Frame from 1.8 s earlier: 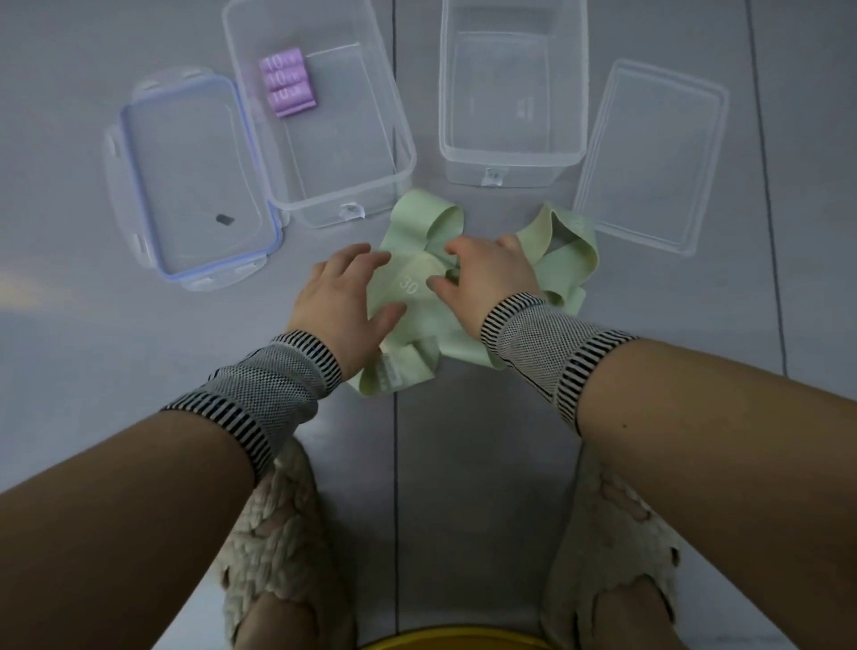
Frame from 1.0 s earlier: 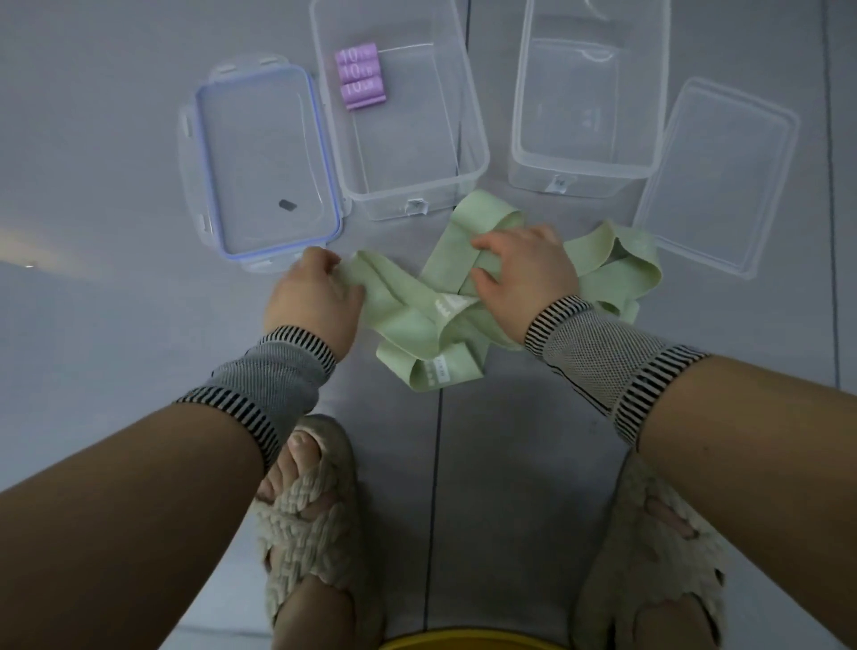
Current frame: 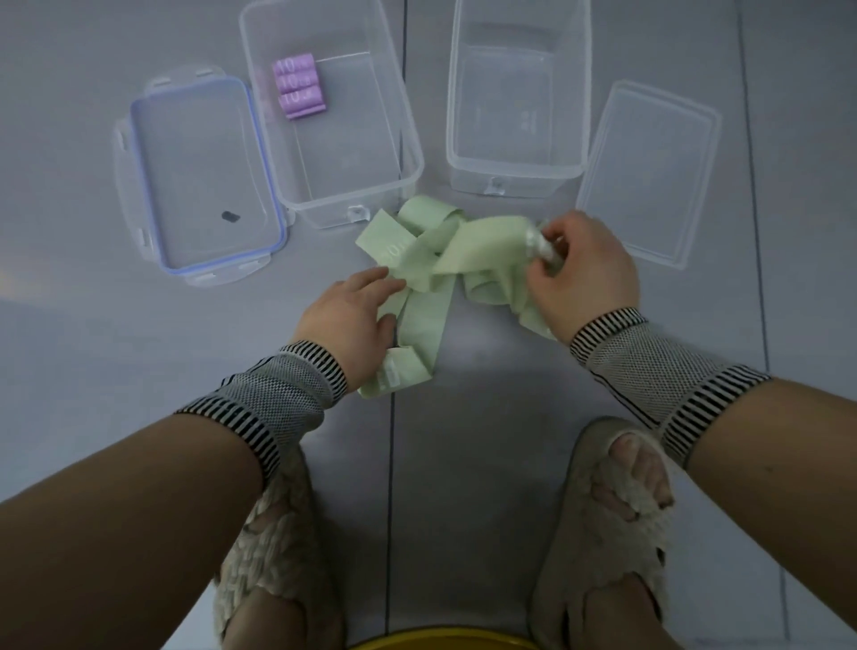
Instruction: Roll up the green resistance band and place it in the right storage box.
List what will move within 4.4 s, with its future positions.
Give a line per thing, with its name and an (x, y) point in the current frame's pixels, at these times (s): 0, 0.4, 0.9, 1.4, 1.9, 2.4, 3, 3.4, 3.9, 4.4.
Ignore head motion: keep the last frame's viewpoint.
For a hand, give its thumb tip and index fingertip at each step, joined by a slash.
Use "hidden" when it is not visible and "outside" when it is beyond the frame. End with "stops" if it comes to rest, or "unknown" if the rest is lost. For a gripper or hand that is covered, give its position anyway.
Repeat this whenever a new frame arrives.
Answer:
green resistance band: (455, 248) (493, 276) (485, 285) (474, 300) (505, 268) (515, 277) (497, 307) (455, 260) hidden hidden
left hand: (391, 310)/(402, 270) (442, 304)/(454, 259) (436, 295)/(453, 237) (431, 289)/(447, 268) (420, 262)/(403, 268) (442, 282)/(432, 279) (532, 235)/(525, 216) (461, 167)/(487, 167) unknown
right hand: (534, 256)/(544, 240) (581, 284)/(571, 263) (532, 289)/(517, 255) (527, 298)/(496, 262) (597, 254)/(614, 252) (605, 268)/(613, 260) (522, 264)/(515, 212) (492, 157)/(485, 123) unknown

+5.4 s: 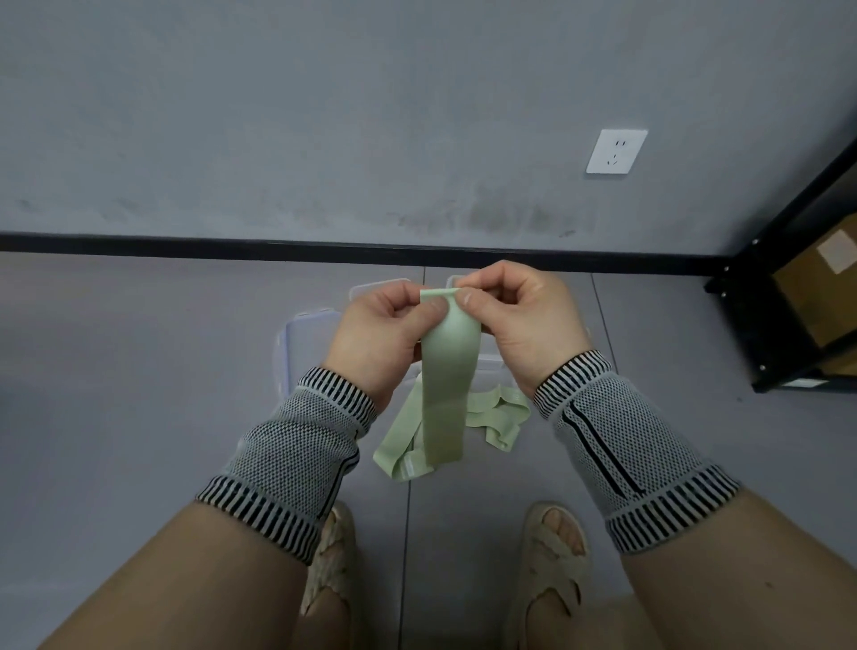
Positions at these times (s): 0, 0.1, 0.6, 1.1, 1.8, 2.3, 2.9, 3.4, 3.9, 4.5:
green resistance band: (449, 365) (446, 352) (436, 369) (437, 352) (445, 347) (447, 364) (434, 346) (434, 339) (446, 358) (433, 331)
left hand: (443, 303)/(448, 308) (443, 299)/(446, 305) (446, 305)/(443, 310) (431, 295)/(442, 303) (441, 296)/(446, 301) (441, 309)/(446, 294) (444, 294)/(441, 290) (439, 302)/(436, 284) (440, 294)/(441, 282) (428, 286)/(426, 274)
right hand: (458, 295)/(457, 289) (455, 292)/(454, 285) (454, 301)/(444, 295) (452, 301)/(436, 302) (453, 286)/(450, 299) (451, 304)/(454, 293) (447, 293)/(453, 288) (451, 284)/(450, 286) (455, 288)/(455, 280) (456, 279)/(463, 270)

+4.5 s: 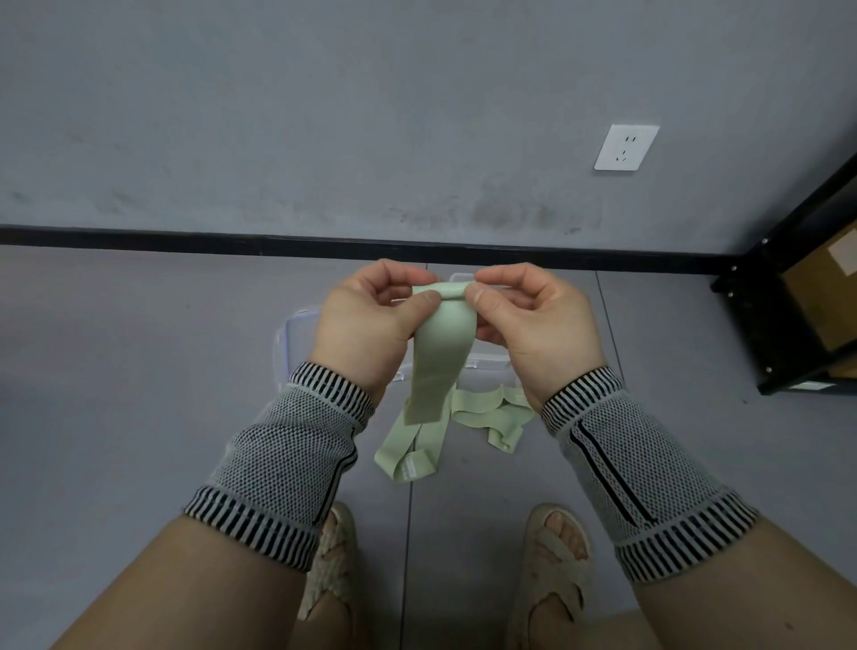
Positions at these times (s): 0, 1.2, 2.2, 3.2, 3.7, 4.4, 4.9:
left hand: (435, 297)/(433, 285) (438, 300)/(446, 277) (437, 284)/(432, 272) (435, 292)/(435, 277) (445, 289)/(443, 281) stops

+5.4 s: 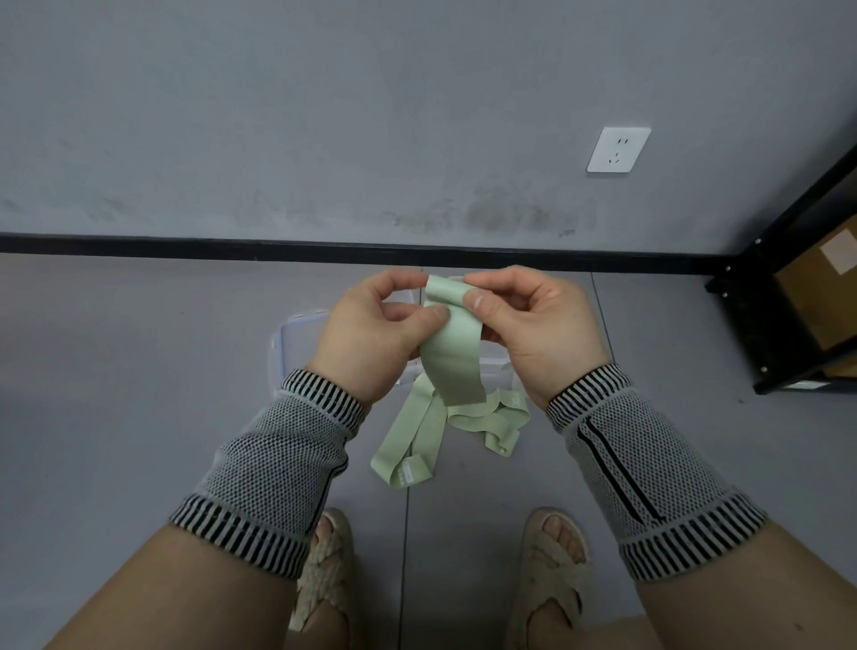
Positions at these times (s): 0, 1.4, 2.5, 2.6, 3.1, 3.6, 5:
green resistance band: (454, 338) (424, 319) (428, 344) (432, 346) (421, 357) (421, 345) (425, 329)
left hand: (440, 308)/(435, 281) (445, 303)/(436, 290) (432, 321)/(410, 304) (422, 329)/(412, 314) (411, 345)/(406, 323) (441, 325)/(405, 305) (443, 311)/(427, 302)
right hand: (466, 294)/(461, 285) (432, 321)/(455, 316) (419, 381)/(417, 313) (424, 383)/(420, 317) (431, 394)/(417, 324) (430, 369)/(401, 309) (430, 338)/(435, 286)

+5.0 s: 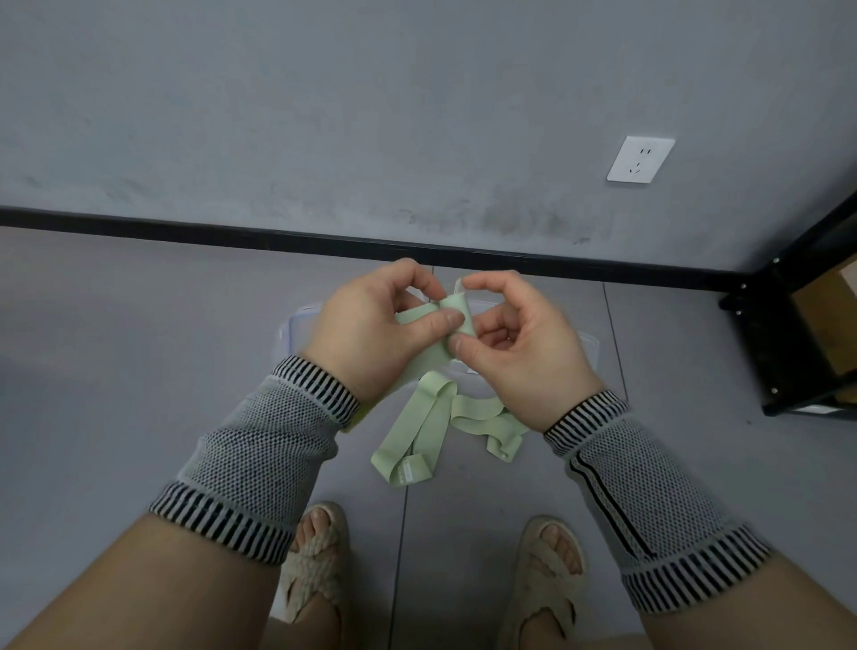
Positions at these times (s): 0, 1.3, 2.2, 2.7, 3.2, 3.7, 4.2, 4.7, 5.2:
green resistance band: (442, 328) (438, 342) (428, 340) (437, 344) (444, 334) (441, 328) (437, 343) (441, 337) (442, 335)
left hand: (461, 312)/(446, 302) (433, 324)/(427, 304) (436, 314)/(412, 312) (444, 320)/(433, 311) (433, 315)/(440, 296) (451, 305)/(441, 301) (435, 322)/(422, 300) (431, 324)/(434, 312) (442, 312)/(439, 303)
right hand: (446, 338)/(454, 286) (449, 378)/(444, 299) (449, 339)/(445, 287) (454, 336)/(453, 310) (459, 329)/(470, 298) (429, 343)/(456, 292) (431, 386)/(430, 292) (441, 375)/(442, 295) (441, 368)/(440, 296)

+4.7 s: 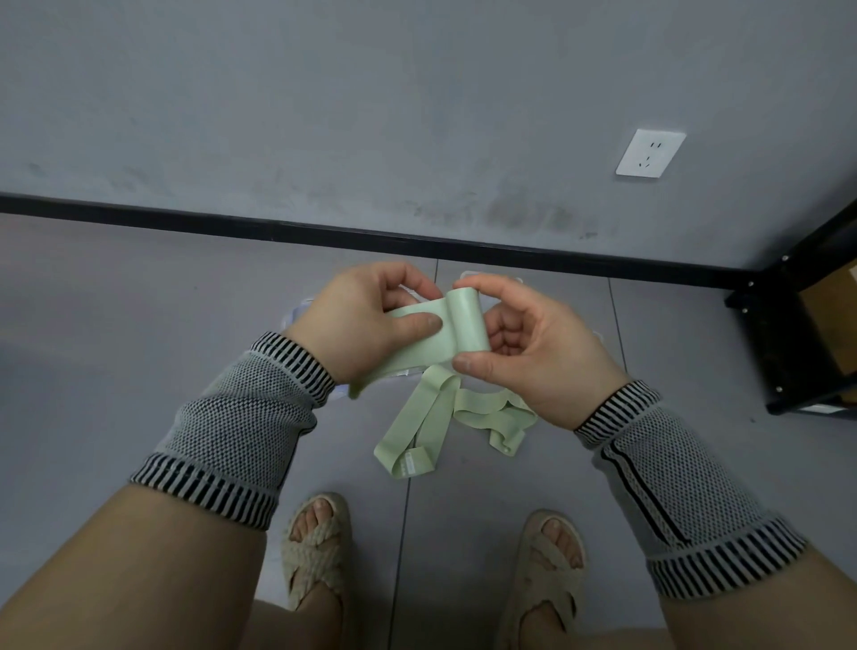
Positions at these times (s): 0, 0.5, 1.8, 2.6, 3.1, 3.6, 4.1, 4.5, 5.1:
green resistance band: (449, 328) (450, 326) (451, 327) (453, 316) (446, 319) (456, 311) (455, 296) (458, 306) (458, 302)
left hand: (439, 316)/(442, 303) (450, 304)/(448, 294) (449, 298)/(453, 293) (459, 288)/(459, 288) (442, 294)/(440, 293) (444, 290)/(432, 260) (464, 282)/(443, 242) (464, 290)/(452, 272) (439, 290)/(437, 260)
right hand: (448, 367)/(451, 286) (448, 360)/(449, 287) (476, 314)/(469, 275) (456, 311)/(483, 297) (442, 350)/(455, 260) (474, 313)/(472, 269) (466, 305)/(480, 256) (454, 344)/(463, 260) (456, 341)/(473, 268)

